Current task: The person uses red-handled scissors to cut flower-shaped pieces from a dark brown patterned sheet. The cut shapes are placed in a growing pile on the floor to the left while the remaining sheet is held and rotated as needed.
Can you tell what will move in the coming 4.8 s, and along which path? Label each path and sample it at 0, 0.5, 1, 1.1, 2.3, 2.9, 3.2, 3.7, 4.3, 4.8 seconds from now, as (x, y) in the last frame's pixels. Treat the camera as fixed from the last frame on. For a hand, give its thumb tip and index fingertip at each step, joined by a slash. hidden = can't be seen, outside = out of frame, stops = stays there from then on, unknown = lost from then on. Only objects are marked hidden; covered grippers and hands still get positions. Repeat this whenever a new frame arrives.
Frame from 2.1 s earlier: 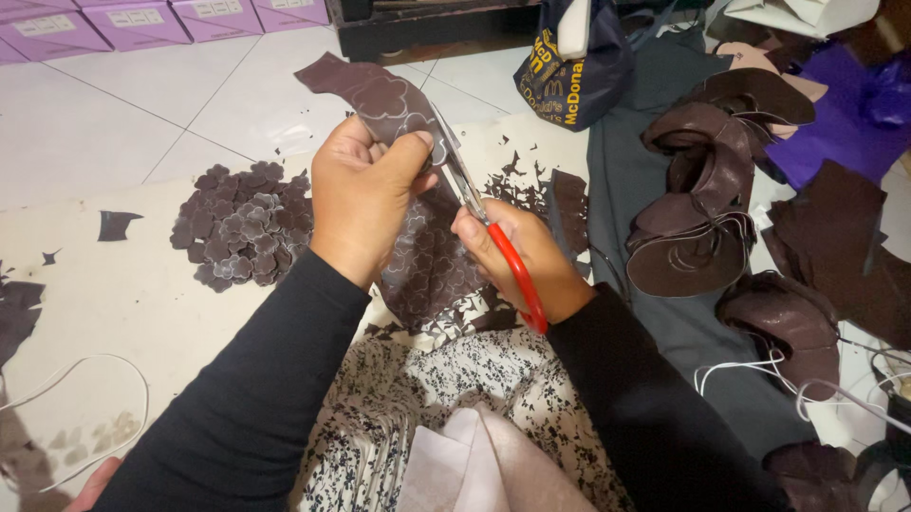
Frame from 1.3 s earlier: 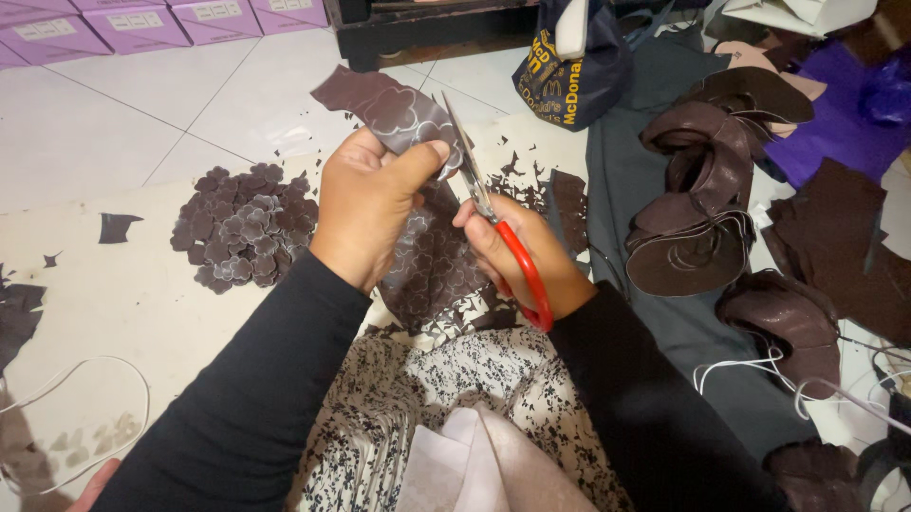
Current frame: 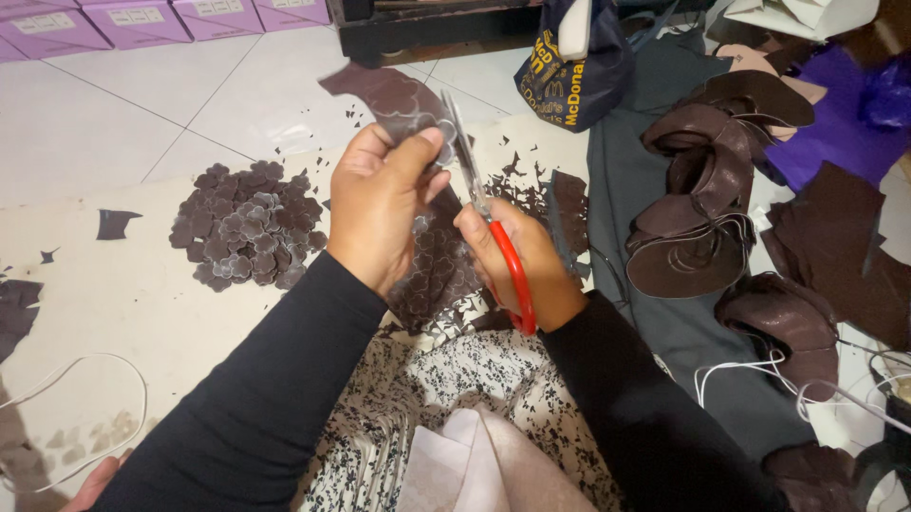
brown leather strip with flower outlines: (394, 104) (408, 104) (426, 104) (428, 102) (465, 83) (461, 93) (464, 110) (468, 97) (455, 121) (452, 127)
left hand: (432, 137)/(428, 129) (429, 134)/(428, 128) (436, 139)/(440, 134) (435, 140)/(440, 136) (445, 142)/(448, 149) (433, 134)/(441, 146) (439, 141)/(440, 161) (443, 138)/(441, 161) (430, 139)/(427, 162) (436, 142)/(431, 145)
right hand: (466, 219)/(462, 236) (475, 216)/(465, 240) (464, 227)/(452, 226) (467, 226)/(454, 226) (477, 205)/(463, 219) (459, 220)/(455, 229) (461, 224)/(446, 211) (465, 217)/(451, 224) (467, 226)/(460, 237) (468, 228)/(456, 226)

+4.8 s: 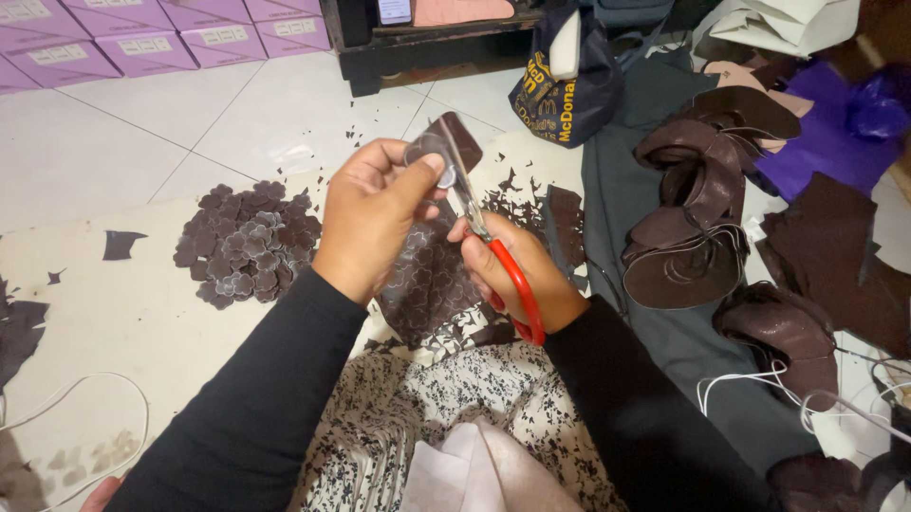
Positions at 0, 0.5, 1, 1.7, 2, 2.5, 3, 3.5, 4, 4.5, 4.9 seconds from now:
brown leather strip with flower outlines: (447, 145) (449, 123) (444, 115) (439, 113) (446, 121) (450, 135) (466, 125) (480, 148) (477, 156) (496, 147) (496, 161)
left hand: (431, 160)/(427, 163) (439, 172)/(435, 167) (446, 168)/(432, 177) (442, 169)/(424, 178) (436, 172)/(422, 178) (420, 165)/(412, 168) (428, 158)/(426, 166) (433, 164)/(433, 176) (427, 166)/(426, 178) (445, 163)/(453, 165) (437, 160)/(439, 173)

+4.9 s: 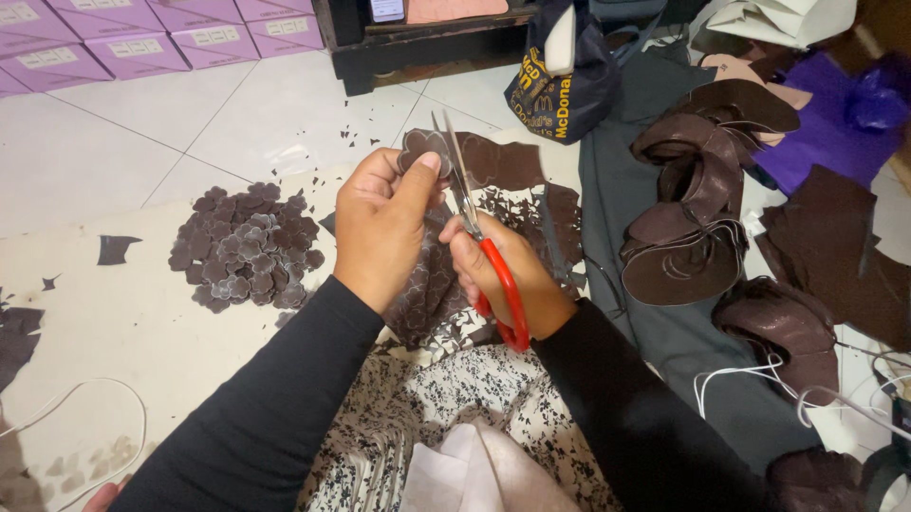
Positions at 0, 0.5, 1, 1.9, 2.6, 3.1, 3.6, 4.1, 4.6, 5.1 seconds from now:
red-handled scissors: (478, 236) (479, 236) (483, 234) (477, 239) (478, 235) (493, 221) (488, 221) (483, 223) (496, 226) (487, 227)
brown leather strip with flower outlines: (490, 161) (486, 158) (492, 161) (459, 168) hidden hidden hidden hidden hidden hidden
brown leather flower cutout: hidden hidden hidden (417, 165) (413, 160) (415, 162) (434, 170) (440, 201) hidden hidden
left hand: (430, 160)/(433, 174) (423, 157)/(431, 169) (435, 166)/(440, 180) (424, 170)/(429, 179) (413, 163)/(412, 174) (420, 176)/(416, 148) (430, 179)/(432, 177) (440, 196)/(439, 209) (257, 186)/(209, 192) (413, 257)/(392, 249)
right hand: (458, 243)/(449, 247) (458, 233)/(449, 253) (459, 231)/(449, 242) (451, 236)/(441, 251) (454, 229)/(448, 261) (466, 214)/(461, 230) (460, 220)/(458, 231) (453, 233)/(458, 235) (464, 231)/(465, 240) (459, 239)/(466, 238)

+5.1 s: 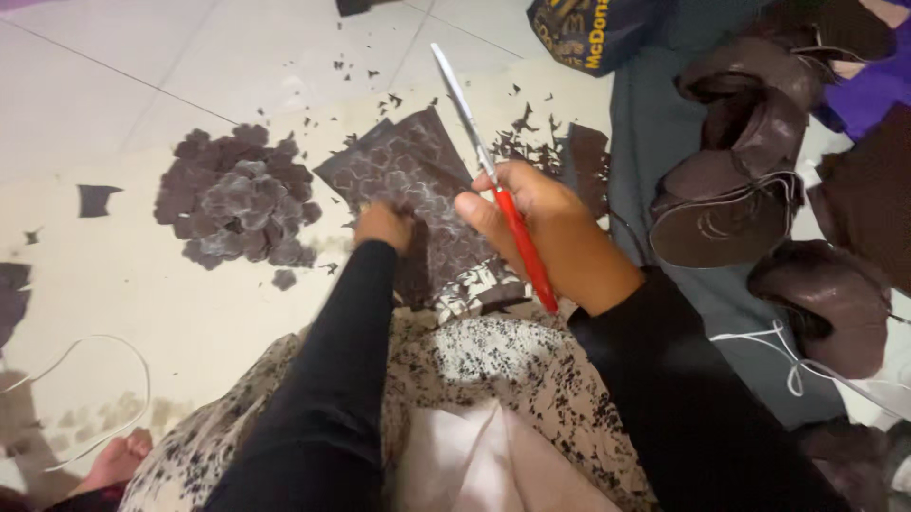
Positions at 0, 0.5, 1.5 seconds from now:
red-handled scissors: (498, 189) (534, 196) (515, 215)
left hand: (418, 212)/(395, 202) (452, 227)/(401, 238) (445, 245)/(428, 241)
right hand: (464, 205)/(473, 201) (503, 216)/(503, 210) (487, 236)/(485, 224)

